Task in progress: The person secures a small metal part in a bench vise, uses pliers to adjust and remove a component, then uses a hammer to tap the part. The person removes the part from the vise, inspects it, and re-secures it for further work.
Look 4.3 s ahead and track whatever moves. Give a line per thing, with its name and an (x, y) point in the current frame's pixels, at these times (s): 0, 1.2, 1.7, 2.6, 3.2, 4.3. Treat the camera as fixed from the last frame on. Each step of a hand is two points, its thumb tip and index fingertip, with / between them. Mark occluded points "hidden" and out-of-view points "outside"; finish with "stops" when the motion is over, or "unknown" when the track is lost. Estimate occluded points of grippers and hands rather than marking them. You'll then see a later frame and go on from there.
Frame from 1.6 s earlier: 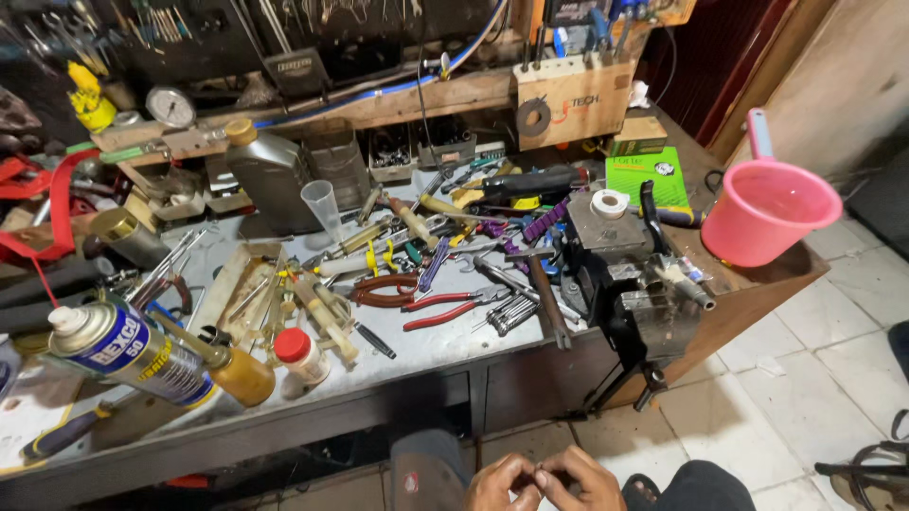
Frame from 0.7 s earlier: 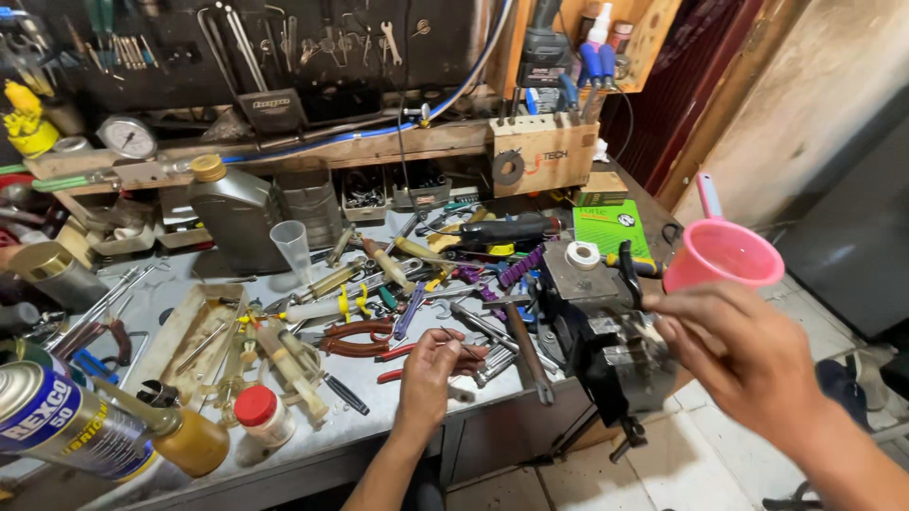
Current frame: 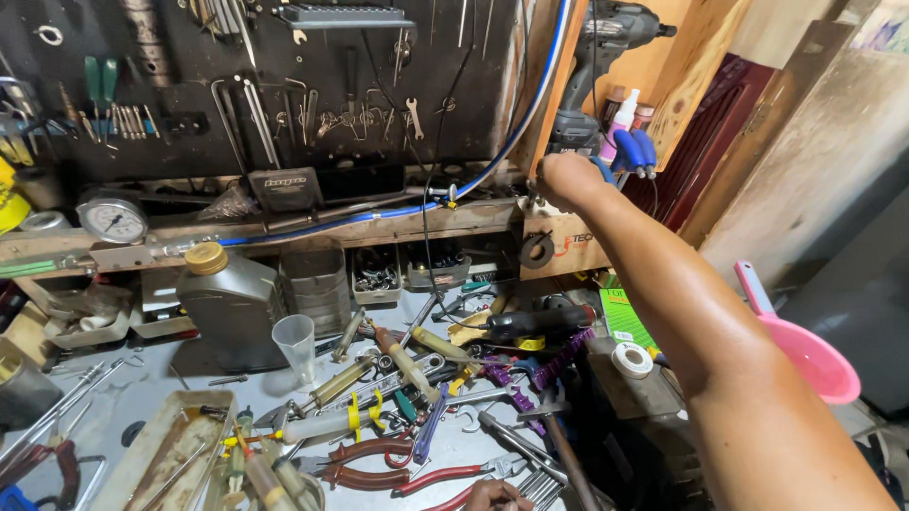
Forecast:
small black-handled screwdriver: (534, 189) outside outside outside outside (544, 190)
left hand: (512, 493)/(516, 492) (501, 501)/(501, 492) (500, 504)/(500, 496) (503, 510)/(504, 501) outside/(510, 503) unknown
right hand: (530, 178)/(543, 185) outside outside outside outside (547, 177)/(551, 175)

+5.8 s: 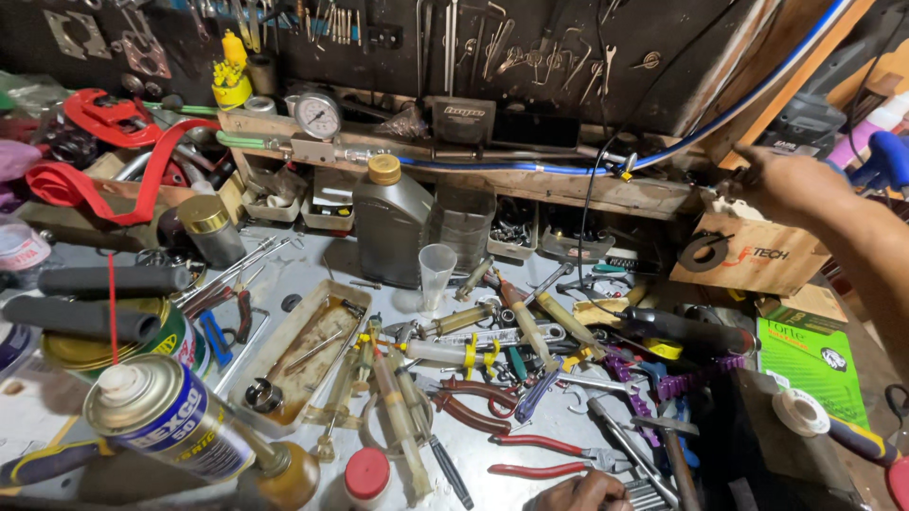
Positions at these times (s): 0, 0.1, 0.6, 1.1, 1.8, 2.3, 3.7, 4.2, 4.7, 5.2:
silver slip-joint pliers: (625, 443) (625, 443) (625, 443) (625, 443) (625, 443) (618, 404) outside outside outside outside
left hand: (625, 499)/(619, 496) (622, 505)/(617, 493) outside outside outside outside outside outside outside outside
right hand: (724, 186)/(733, 143) (739, 187)/(752, 148) outside (544, 496)/(549, 474) outside (652, 435)/(645, 423) outside outside outside outside

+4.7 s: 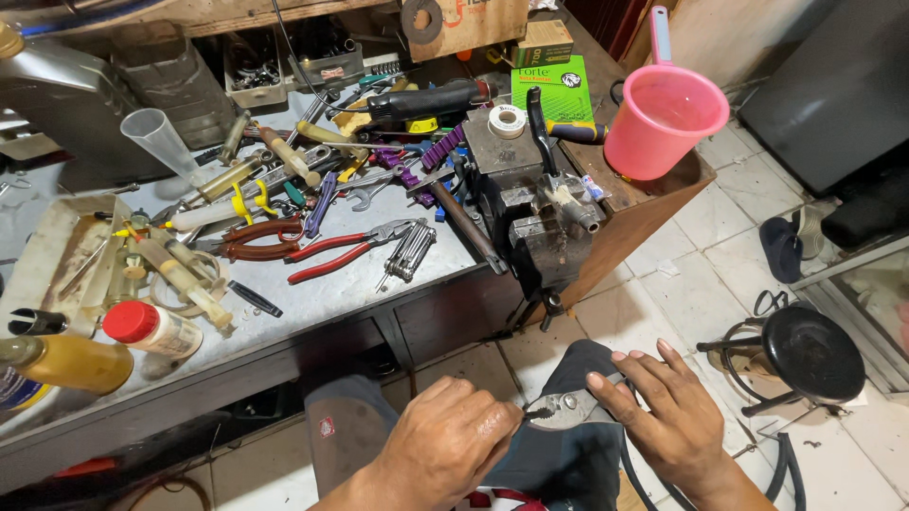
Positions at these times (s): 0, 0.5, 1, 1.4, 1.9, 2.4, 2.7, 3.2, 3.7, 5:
silver slip-joint pliers: (575, 409) (576, 400) (564, 400) (559, 404) (567, 399) (567, 391) (580, 389) (707, 329) (690, 294) (663, 268)
thin metal pin: (528, 412) (526, 385) (524, 363) (516, 368) (526, 353) (527, 349) (538, 344) (634, 256) (609, 235) (597, 221)
left hand: (514, 422)/(509, 421) (522, 409)/(523, 400) (514, 351)/(520, 355) (512, 353)/(517, 364) (519, 353)/(523, 351) (523, 343)/(527, 349) (531, 339)/(538, 343) (552, 222)/(549, 146) (555, 206)/(568, 148) (554, 206)/(568, 146)
right hand: (617, 388)/(593, 378) (620, 401)/(594, 376) (579, 430)/(554, 408) (576, 434)/(550, 404) (585, 436)/(591, 452) (588, 425)/(576, 438) (613, 439)/(582, 406) (768, 424)/(763, 330) (731, 382)/(749, 298) (692, 335)/(718, 273)

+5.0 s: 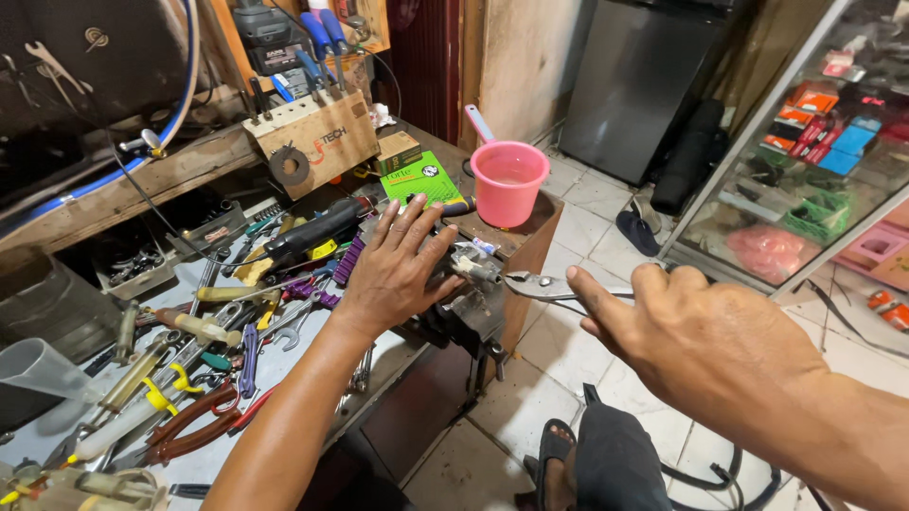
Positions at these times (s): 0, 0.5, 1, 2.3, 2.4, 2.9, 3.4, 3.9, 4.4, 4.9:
left hand: (463, 276)/(454, 229) (474, 276)/(442, 231) (478, 283)/(460, 214) (475, 281)/(456, 209) (477, 282)/(449, 209) (468, 270)/(444, 217) (467, 273)/(440, 214) (467, 270)/(444, 214) (461, 268)/(434, 219) (471, 272)/(444, 207)
right hand: (598, 326)/(591, 278) (606, 331)/(586, 263) (605, 332)/(586, 263) (599, 333)/(579, 262) (599, 330)/(583, 263) (602, 330)/(588, 265) (603, 333)/(587, 266) stops

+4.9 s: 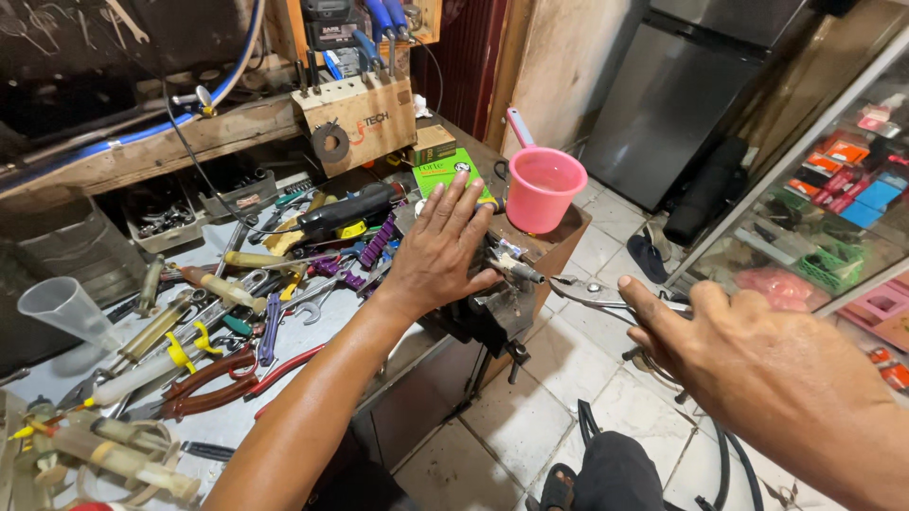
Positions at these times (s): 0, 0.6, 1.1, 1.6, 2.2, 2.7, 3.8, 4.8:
left hand: (508, 272)/(490, 205) (502, 270)/(489, 203) (504, 267)/(490, 204) (502, 265)/(481, 211) (501, 266)/(486, 208) (497, 270)/(477, 216) (466, 221)/(473, 196) (501, 268)/(477, 216)

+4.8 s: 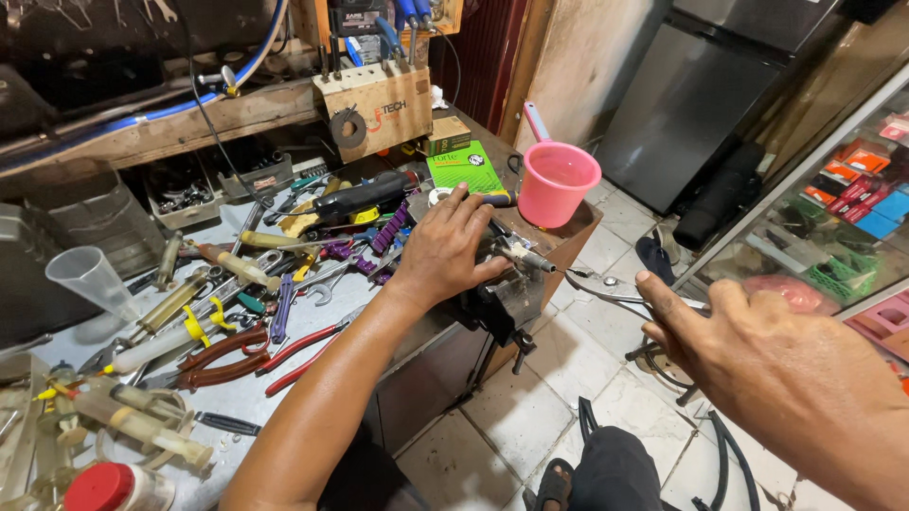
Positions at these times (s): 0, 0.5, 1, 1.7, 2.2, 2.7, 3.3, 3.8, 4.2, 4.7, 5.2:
left hand: (509, 259)/(488, 207) (511, 260)/(508, 191) (511, 262)/(498, 203) (488, 250)/(484, 204) (477, 236)/(495, 202) (479, 236)/(499, 201) (509, 262)/(501, 204) (509, 258)/(493, 209) (510, 260)/(498, 211) (510, 261)/(516, 198) (509, 261)/(500, 210)
right hand: (665, 344)/(646, 270) (656, 338)/(640, 271) (663, 337)/(652, 283) (644, 333)/(660, 291) (656, 335)/(647, 275) (655, 336)/(650, 278) (655, 339)/(651, 277) (660, 339)/(647, 273) (657, 334)/(653, 282) (652, 337)/(643, 273) (659, 341)/(643, 273)

